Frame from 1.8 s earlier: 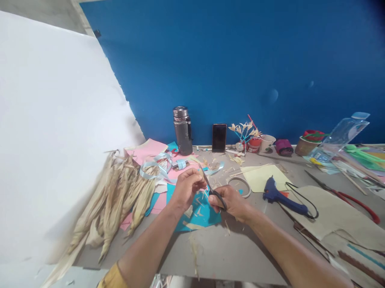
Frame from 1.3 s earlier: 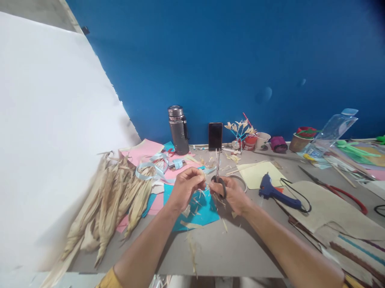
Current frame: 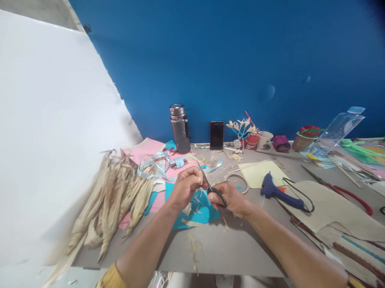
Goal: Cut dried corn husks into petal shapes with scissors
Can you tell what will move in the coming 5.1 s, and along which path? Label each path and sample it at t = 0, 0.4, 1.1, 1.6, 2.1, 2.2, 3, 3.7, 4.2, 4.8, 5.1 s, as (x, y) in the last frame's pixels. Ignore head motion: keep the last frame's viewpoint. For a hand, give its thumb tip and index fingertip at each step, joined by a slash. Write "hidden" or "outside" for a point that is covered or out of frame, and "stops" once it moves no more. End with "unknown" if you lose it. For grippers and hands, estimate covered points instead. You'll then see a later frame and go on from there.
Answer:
black-handled scissors: (210, 187) (210, 186) (227, 172) (226, 172) (227, 171) (226, 171) (227, 171) (212, 181) (210, 184) (212, 183) (211, 188)
small corn husk petal piece: (200, 179) (201, 178) (214, 181) (214, 181) (216, 184) (216, 186) (215, 182) (205, 173) (202, 172) (199, 171) (198, 172)
left hand: (202, 181)/(200, 182) (202, 181)/(200, 182) (214, 179)/(210, 183) (214, 179)/(209, 182) (208, 176)/(212, 181) (213, 179)/(212, 186) (215, 182)/(210, 184) (205, 173)/(201, 177) (204, 172)/(200, 177) (200, 173)/(197, 172) (197, 172)/(193, 168)
right hand: (207, 196)/(217, 208) (207, 195)/(213, 207) (212, 182)/(216, 180) (212, 183)/(216, 179) (216, 185)/(219, 181) (216, 189)/(219, 183) (217, 183)/(218, 179) (209, 187)/(211, 201) (205, 191)/(213, 204) (211, 188)/(213, 203) (210, 195)/(215, 209)

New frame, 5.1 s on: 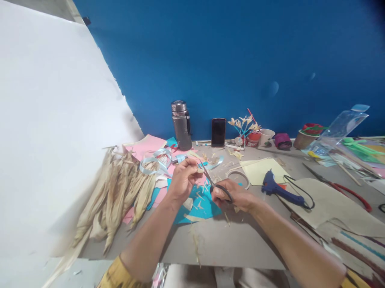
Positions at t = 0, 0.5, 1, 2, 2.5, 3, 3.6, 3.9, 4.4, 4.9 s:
black-handled scissors: (213, 184) (212, 186) (214, 184) (227, 170) (231, 168) (232, 166) (234, 166) (234, 167) (236, 167) (206, 231)
small corn husk petal piece: (200, 169) (198, 170) (198, 167) (215, 182) (216, 179) (218, 180) (218, 174) (217, 174) (215, 174) (213, 151)
left hand: (199, 169)/(196, 164) (198, 169)/(193, 163) (200, 168)/(193, 163) (218, 182)/(212, 184) (217, 180)/(215, 183) (214, 177)/(214, 180) (221, 179)/(215, 181) (215, 175)/(211, 175) (218, 172)/(211, 174) (219, 152)/(213, 153)
right hand: (213, 191)/(217, 204) (210, 197)/(220, 207) (209, 194)/(220, 202) (215, 183)/(218, 179) (217, 178)/(220, 177) (219, 180)/(220, 177) (217, 176)/(220, 173) (218, 173)/(220, 171) (218, 175)/(220, 174) (217, 240)/(218, 228)

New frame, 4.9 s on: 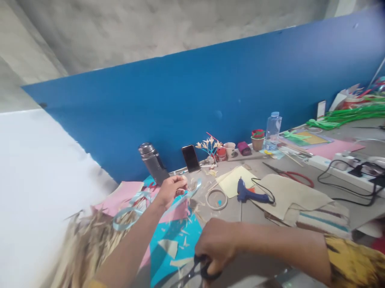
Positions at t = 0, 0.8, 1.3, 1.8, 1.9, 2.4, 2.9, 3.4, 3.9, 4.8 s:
black-handled scissors: (192, 273) (198, 256) (204, 242) (199, 266) (203, 258) (216, 245) (207, 237) (211, 239) stops
wide tapered corn husk piece: (169, 247) (169, 247) (169, 247) (169, 247) (169, 247) (169, 247) (172, 242) (192, 232) (193, 211) (196, 206)
left hand: (190, 181)/(186, 183) (201, 166)/(199, 167) (193, 246)/(198, 231) (195, 263)/(207, 260) (199, 264)/(202, 245) (156, 262)/(162, 277) (163, 243)/(164, 246) (179, 247)/(183, 241) (195, 213)/(193, 217) (200, 211)/(199, 213)
right hand: (209, 278)/(208, 263) (204, 266)/(211, 256) (206, 264)/(204, 261) outside (214, 278)/(214, 282) (228, 261)/(225, 250) (218, 253)/(214, 251) (192, 231)/(196, 241) (196, 215)/(200, 215) (198, 196)/(199, 204)

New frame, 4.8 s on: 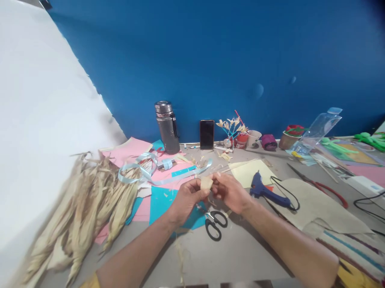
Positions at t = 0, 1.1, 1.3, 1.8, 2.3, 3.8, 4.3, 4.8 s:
wide tapered corn husk piece: (206, 184) (207, 199) (207, 200) (206, 191) (207, 185) (209, 195) (208, 191) (204, 188)
left hand: (211, 191)/(208, 192) (210, 191)/(205, 195) (210, 190)/(205, 194) (207, 186)/(204, 190) (209, 189)/(204, 191) (210, 196)/(202, 199) (205, 190)/(199, 193) (197, 179)/(192, 186)
right hand: (213, 175)/(210, 183) (210, 191)/(211, 196) (209, 191)/(211, 195) (207, 184)/(210, 191) (209, 179)/(212, 185) (215, 184)/(219, 182) (210, 181)/(213, 188) (208, 184)/(208, 184)

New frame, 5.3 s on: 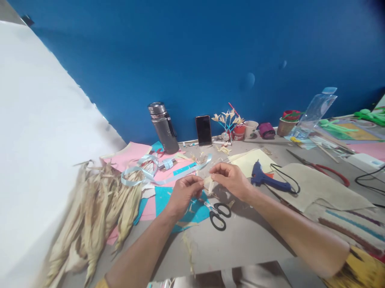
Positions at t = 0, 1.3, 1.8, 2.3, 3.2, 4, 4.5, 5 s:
wide tapered corn husk piece: (209, 183) (210, 195) (212, 198) (211, 192) (209, 193) (210, 186) stops
left hand: (205, 182)/(203, 186) (211, 194)/(208, 196) (215, 200)/(211, 203) (210, 195)/(206, 199) (211, 194)/(205, 197) (210, 189)/(203, 194) (212, 188)/(206, 191) (210, 188)/(206, 192)
right hand: (211, 176)/(210, 175) (215, 191)/(213, 195) (216, 198)/(214, 204) (215, 192)/(212, 197) (211, 188)/(211, 183) (215, 176)/(212, 178) (207, 185)/(210, 181) (209, 181)/(212, 182)

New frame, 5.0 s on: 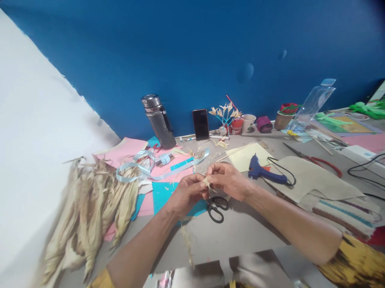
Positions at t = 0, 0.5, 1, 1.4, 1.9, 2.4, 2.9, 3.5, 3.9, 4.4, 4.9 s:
black-handled scissors: (213, 205) (213, 205) (213, 205) (213, 205) (208, 203) (211, 201) (193, 179) (199, 180) (199, 179) (205, 174) (205, 178)
wide tapered corn husk piece: (207, 182) (207, 181) (206, 184) (204, 185) (191, 165) (180, 160) (181, 162) (189, 162) (189, 162) (190, 169) (188, 175)
left hand: (208, 183)/(204, 188) (208, 184)/(204, 188) (210, 184)/(205, 188) (203, 184)/(202, 189) (192, 170)/(190, 171) (180, 169)/(179, 172) (184, 169)/(184, 171) (191, 171)/(189, 171) (192, 171)/(190, 172) (186, 171)/(184, 171) (185, 174)/(180, 178)
right hand: (207, 176)/(210, 177) (211, 172)/(211, 176) (208, 176)/(208, 175) (210, 177)/(212, 176) (211, 206)/(219, 201) (220, 205)/(222, 203) (202, 190)/(199, 191) (202, 187)/(206, 196) (201, 189)/(205, 196) (208, 179)/(205, 190) (212, 185)/(210, 193)

